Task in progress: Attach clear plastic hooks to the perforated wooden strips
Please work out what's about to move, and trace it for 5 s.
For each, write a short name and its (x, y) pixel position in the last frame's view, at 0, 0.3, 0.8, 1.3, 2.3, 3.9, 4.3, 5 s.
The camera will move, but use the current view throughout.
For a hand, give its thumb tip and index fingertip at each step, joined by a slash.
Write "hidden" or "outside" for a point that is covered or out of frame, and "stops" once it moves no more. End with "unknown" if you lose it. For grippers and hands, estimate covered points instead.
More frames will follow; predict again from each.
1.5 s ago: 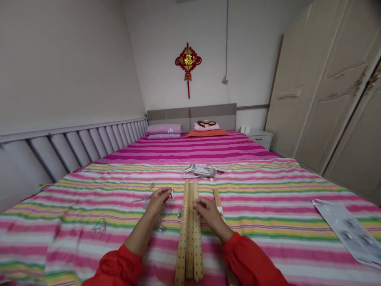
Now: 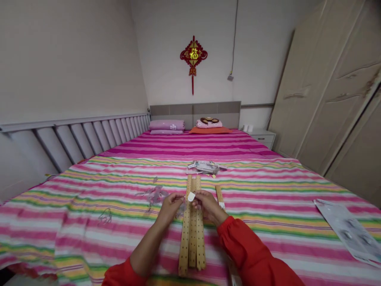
white adhesive hook: (191, 197) (203, 198) (216, 199) (221, 196) (221, 192) (220, 196) stops
left hand: (185, 198)/(185, 197) (202, 202)/(198, 197) (218, 200)/(212, 198) (219, 198)/(217, 198) (219, 193)/(218, 193) (220, 191)/(220, 192) (191, 221)/(190, 220) (158, 214)/(157, 217)
right hand: (192, 192)/(193, 196) (203, 193)/(206, 196) (219, 197)/(222, 201) (224, 201)/(222, 202) (223, 191)/(225, 195) (223, 193)/(226, 199) (234, 208)/(236, 214) (178, 229)/(177, 225)

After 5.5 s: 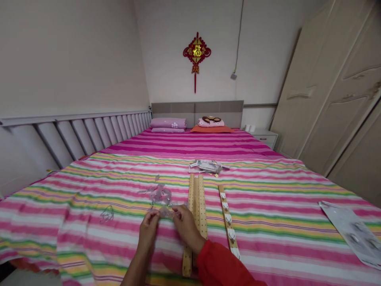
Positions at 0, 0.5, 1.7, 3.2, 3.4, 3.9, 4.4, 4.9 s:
clear plastic hook: (166, 212) (170, 212) (183, 207) (219, 191) (221, 188) (222, 186) (221, 187) (220, 189)
left hand: (159, 213)/(159, 213) (162, 213)/(163, 211) (160, 208)/(162, 207) (222, 189)/(217, 189) (223, 185)/(218, 185) (222, 184)/(220, 184) (219, 186)/(220, 187) (219, 188)/(218, 187)
right hand: (174, 215)/(169, 209) (174, 211)/(170, 214) (189, 200)/(189, 202) (227, 188)/(227, 193) (227, 185)/(227, 189) (226, 184)/(227, 188) (225, 186)/(225, 189) (225, 188)/(223, 188)

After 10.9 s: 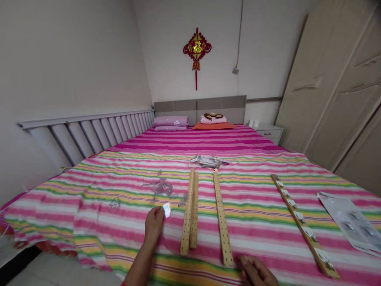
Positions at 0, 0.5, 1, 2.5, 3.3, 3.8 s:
clear plastic hook: (167, 210) (168, 209) (207, 243) (230, 257) (228, 243) (226, 244)
left hand: (163, 208)/(163, 208) (168, 208)/(168, 208) (201, 253)/(210, 251) (228, 256)/(227, 260) (226, 242)/(222, 246) (224, 244)/(222, 249)

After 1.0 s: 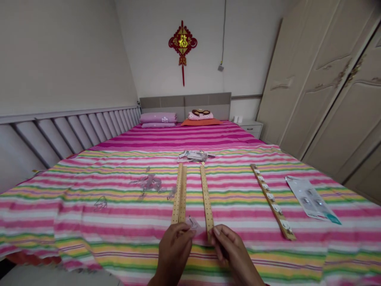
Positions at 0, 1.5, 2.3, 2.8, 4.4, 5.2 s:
clear plastic hook: (192, 226) (213, 235) (212, 225) (211, 227) (211, 233) (211, 233)
left hand: (187, 235)/(195, 232) (211, 235)/(211, 238) (210, 225)/(207, 228) (209, 227)/(207, 232) (200, 218)/(202, 211) (169, 198)/(167, 200)
right hand: (214, 227)/(212, 240) (219, 229)/(223, 232) (215, 223)/(217, 231) (214, 223)/(217, 232) (221, 230)/(218, 220) (209, 219)/(207, 217)

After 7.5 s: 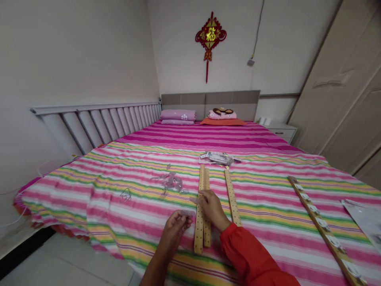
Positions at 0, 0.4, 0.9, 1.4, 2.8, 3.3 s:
clear plastic hook: (186, 216) (201, 216) (238, 232) (250, 240) (239, 222) (239, 222)
left hand: (187, 216)/(185, 216) (201, 216)/(199, 216) (234, 232)/(232, 231) (245, 236)/(244, 239) (234, 217)/(231, 221) (233, 215)/(229, 220)
right hand: (202, 197)/(197, 192) (215, 221)/(212, 213) (244, 229)/(236, 226) (254, 241)/(250, 239) (241, 215)/(244, 221) (239, 214)/(244, 221)

